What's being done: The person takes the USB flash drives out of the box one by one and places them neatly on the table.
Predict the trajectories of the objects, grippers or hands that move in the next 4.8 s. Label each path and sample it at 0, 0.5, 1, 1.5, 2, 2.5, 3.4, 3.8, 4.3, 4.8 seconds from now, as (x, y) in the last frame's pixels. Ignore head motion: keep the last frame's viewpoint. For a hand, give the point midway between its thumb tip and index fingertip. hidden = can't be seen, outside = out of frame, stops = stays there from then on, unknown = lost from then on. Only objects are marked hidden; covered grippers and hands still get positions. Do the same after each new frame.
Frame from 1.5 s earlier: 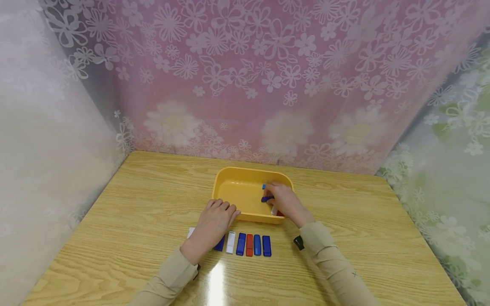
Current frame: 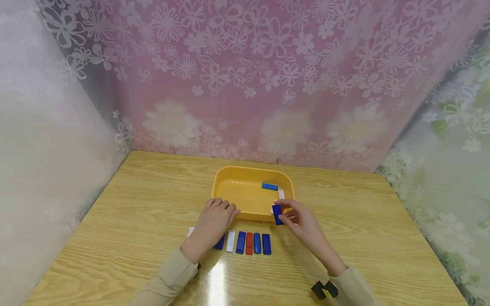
dark blue USB flash drive: (278, 214) (278, 234) (277, 241) stops
right hand: (281, 209) (282, 229) (281, 238) (281, 240) (284, 229) (287, 207) (270, 185) (268, 188) (270, 193) (267, 189)

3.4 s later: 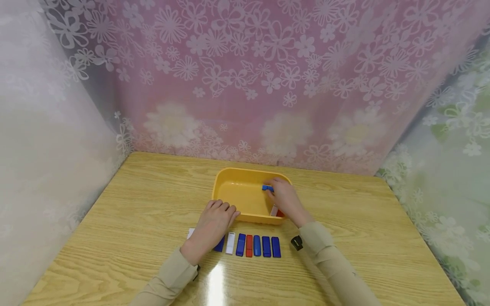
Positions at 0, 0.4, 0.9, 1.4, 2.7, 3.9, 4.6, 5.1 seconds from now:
light blue USB flash drive: (269, 188) (267, 191) (266, 194) (266, 190) (283, 208) (286, 244) (285, 248) (285, 248)
right hand: (270, 187) (269, 190) (270, 194) (268, 191) (285, 201) (288, 239) (293, 230) (292, 213)

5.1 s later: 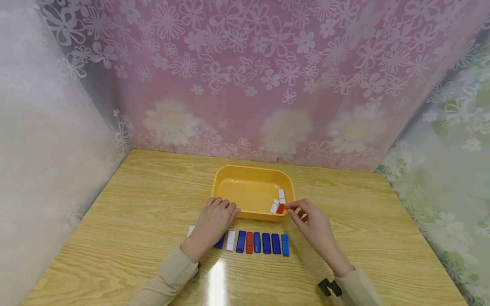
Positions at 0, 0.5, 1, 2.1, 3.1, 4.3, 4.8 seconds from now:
white USB flash drive: (275, 206) (275, 206) (275, 207) (267, 202) (269, 188) (300, 218) (296, 238)
right hand: (292, 210) (280, 201) (277, 204) (271, 202) (271, 185) (303, 215) (299, 235)

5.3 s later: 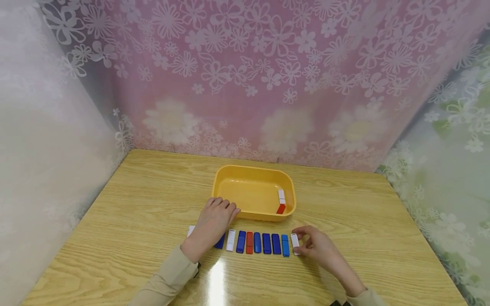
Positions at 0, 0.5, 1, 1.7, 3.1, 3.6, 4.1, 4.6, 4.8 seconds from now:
red USB flash drive: (281, 209) (281, 209) (281, 209) (281, 209) (278, 209) (268, 205) (267, 200) (272, 192) (274, 193)
right hand: (298, 241) (297, 244) (298, 244) (302, 211) (281, 207) (274, 204) (272, 202) (275, 191) (277, 191)

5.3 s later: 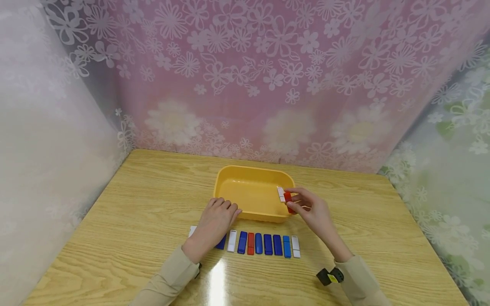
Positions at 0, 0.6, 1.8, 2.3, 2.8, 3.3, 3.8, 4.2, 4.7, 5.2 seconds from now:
red USB flash drive: (290, 202) (308, 226) (306, 246) (304, 247) stops
white USB flash drive: (281, 195) (281, 195) (281, 195) (281, 195) (281, 195) (281, 195) (281, 195) (278, 189) (274, 193) (270, 197)
right hand: (291, 197) (308, 219) (308, 240) (308, 239) (309, 232) (303, 210) (286, 190) (284, 188) (278, 191) (274, 196)

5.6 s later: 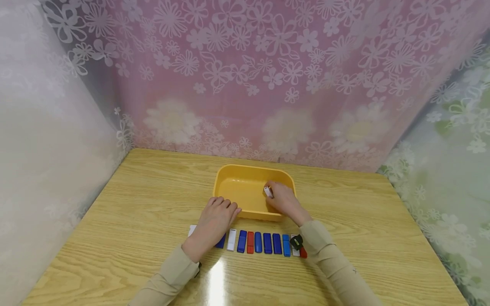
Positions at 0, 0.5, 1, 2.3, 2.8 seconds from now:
white USB flash drive: (269, 192) (269, 186) (281, 191) (313, 243) (313, 248)
right hand: (271, 193) (271, 182) (285, 186) (315, 237) (317, 239)

